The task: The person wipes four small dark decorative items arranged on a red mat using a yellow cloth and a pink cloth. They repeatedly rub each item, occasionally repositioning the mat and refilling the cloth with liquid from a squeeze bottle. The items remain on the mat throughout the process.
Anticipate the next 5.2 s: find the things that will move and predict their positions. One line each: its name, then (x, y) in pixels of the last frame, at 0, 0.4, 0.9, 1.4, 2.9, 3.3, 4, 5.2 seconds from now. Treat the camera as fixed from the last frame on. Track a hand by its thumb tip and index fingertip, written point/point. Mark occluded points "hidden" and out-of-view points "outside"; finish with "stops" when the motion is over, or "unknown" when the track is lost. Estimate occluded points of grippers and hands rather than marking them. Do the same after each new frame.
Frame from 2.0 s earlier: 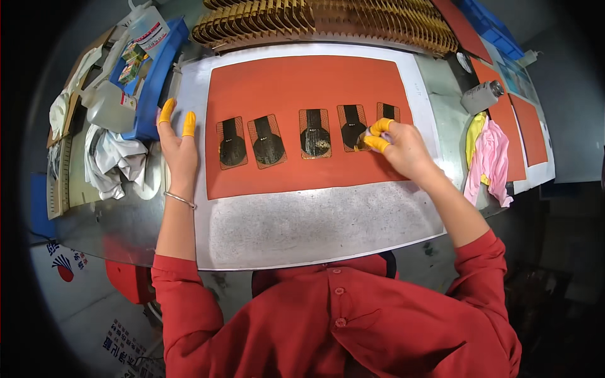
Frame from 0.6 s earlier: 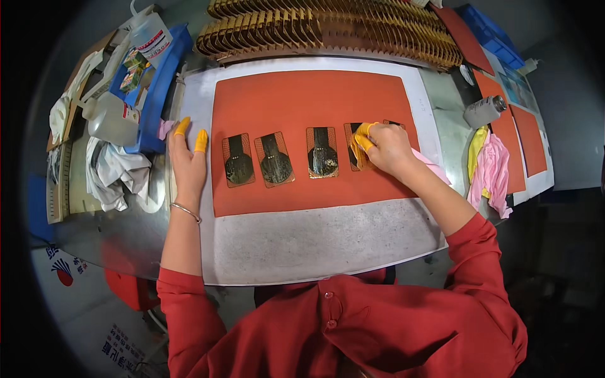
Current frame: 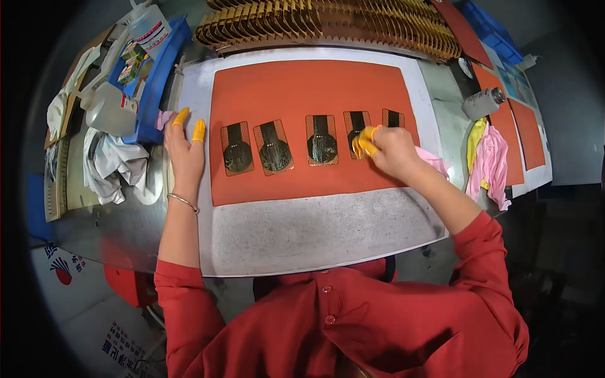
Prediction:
pink cloth wiping pad: (427, 160) (433, 170) (427, 154) (430, 150) hidden (427, 121) (419, 131) (541, 161)
left hand: (201, 123)/(188, 110) (202, 121)/(189, 107) (203, 121)/(190, 107) (199, 124)/(188, 110) (203, 125)/(193, 109) (197, 124)/(192, 112) (190, 123)/(186, 114) (189, 118)/(184, 109)
right hand: (364, 145)/(367, 143) (371, 153)/(371, 150) (366, 135)/(370, 136) (367, 140)/(370, 139) (362, 115)/(362, 113) (361, 121)/(360, 121) (365, 148)/(362, 146) (511, 107)/(513, 107)

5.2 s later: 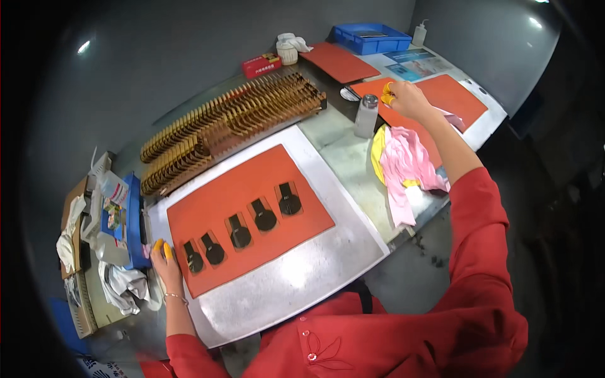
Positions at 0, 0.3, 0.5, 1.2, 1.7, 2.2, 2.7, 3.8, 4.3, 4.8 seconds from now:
pink cloth wiping pad: (448, 118) (431, 133) (414, 148) (355, 197) (353, 202) (358, 196) (356, 194) (359, 191) (358, 190) (356, 196)
right hand: (385, 101)/(389, 99) (375, 95)/(379, 93) (376, 97)/(376, 94) (302, 204)/(304, 202) (300, 206)/(302, 205) (296, 196)/(302, 195) (297, 195)/(301, 193) (302, 194)/(303, 193) (304, 200)/(306, 197) (303, 209)/(304, 206)

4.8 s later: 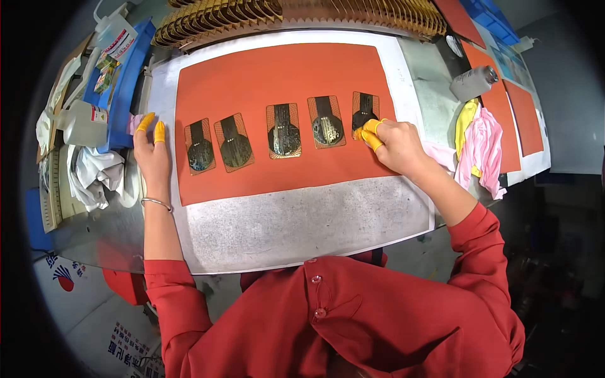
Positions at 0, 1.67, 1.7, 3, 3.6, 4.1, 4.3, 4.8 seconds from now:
pink cloth wiping pad: (437, 155) (437, 120) (438, 123) (435, 121) (436, 130) (433, 116) (420, 122) (401, 102)
right hand: (369, 133)/(371, 129) (368, 101)/(373, 98) (368, 103)/(373, 102) (366, 111)/(369, 110) (371, 127)/(373, 124) (367, 103)/(365, 100) (365, 141)/(363, 141) (336, 118)/(335, 115)

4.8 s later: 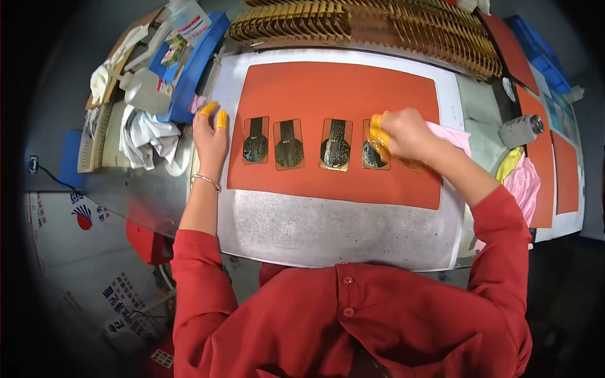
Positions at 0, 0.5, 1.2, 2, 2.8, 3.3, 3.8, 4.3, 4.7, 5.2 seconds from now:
pink cloth wiping pad: (447, 138) (437, 154) (447, 165) (429, 151) (381, 147) (377, 120) (354, 129) (330, 123) (326, 109) (469, 189)
left hand: (223, 115)/(217, 106) (223, 114)/(217, 105) (224, 114)/(218, 104) (227, 112)/(219, 101) (230, 111)/(221, 100) (234, 110)/(226, 99) (235, 110)/(227, 100) (238, 110)/(230, 99) (235, 112)/(228, 101) (264, 128)/(245, 95)
right hand: (386, 142)/(385, 139) (374, 173)/(377, 169) (386, 161)/(390, 159) (351, 134)/(357, 133) (312, 160)/(315, 156) (306, 130)/(306, 127) (288, 148)/(289, 142) (274, 148)/(275, 145) (263, 126)/(263, 123) (469, 158)/(463, 159)

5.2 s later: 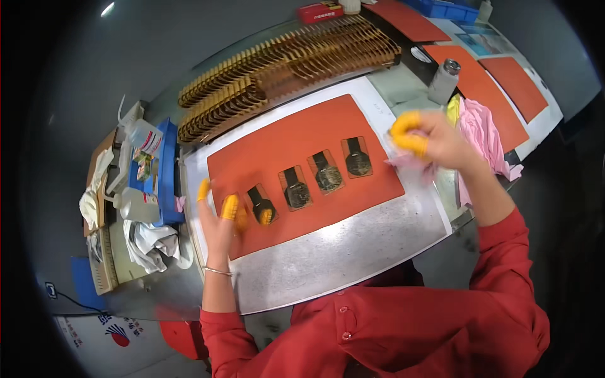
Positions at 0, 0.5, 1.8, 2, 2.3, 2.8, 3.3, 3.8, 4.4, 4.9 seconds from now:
pink cloth wiping pad: (411, 163) (428, 142) (430, 145) (430, 148) (433, 148) (435, 148) (438, 149) (437, 148) (437, 145) (401, 167)
left hand: (240, 199)/(216, 179) (362, 184)/(354, 137) (329, 197)/(314, 147) (304, 213)/(290, 158) (301, 210)/(293, 169) (289, 216)/(275, 169) (274, 221)/(266, 188) (255, 225)/(242, 180) (246, 229)/(234, 198) (232, 235)/(216, 204)
right hand: (395, 139)/(392, 143) (418, 118)/(416, 120) (422, 118)/(419, 121) (421, 119)/(419, 121) (423, 119)/(420, 120) (427, 118)/(424, 116) (430, 120)/(427, 119) (431, 119)/(428, 118) (432, 114)/(428, 115) (396, 131)/(396, 139)

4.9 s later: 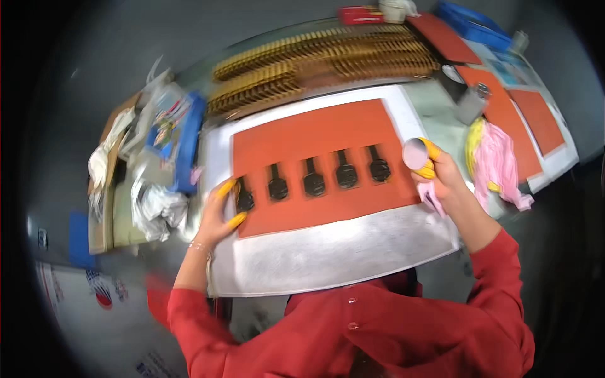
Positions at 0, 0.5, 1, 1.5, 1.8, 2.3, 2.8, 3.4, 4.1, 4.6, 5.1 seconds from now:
pink cloth wiping pad: (423, 176) (321, 258) (231, 216) (186, 142) (180, 144) (177, 147) (256, 126) (318, 158) (303, 165) (304, 174) (308, 180)
translucent squeeze bottle: (154, 172) (154, 172) (154, 172) (164, 163) (163, 164) (161, 164) (156, 170) stops
left hand: (244, 214)/(234, 180) (307, 245)/(277, 211) (200, 196)/(186, 176) (174, 158)/(150, 159) (173, 159)/(153, 160) (170, 158)/(153, 160) (223, 198)/(215, 183) (239, 202)/(226, 183) (218, 187)/(210, 174) (212, 188)/(206, 176) (211, 189)/(205, 177)
right hand: (424, 141)/(423, 148) (286, 225)/(285, 232) (191, 187)/(191, 190) (161, 111)/(156, 114) (154, 114)/(147, 118) (148, 114)/(145, 121) (221, 106)/(221, 114) (252, 180)/(256, 175) (250, 185)/(253, 181) (250, 188)/(256, 183) (259, 199)/(261, 194)

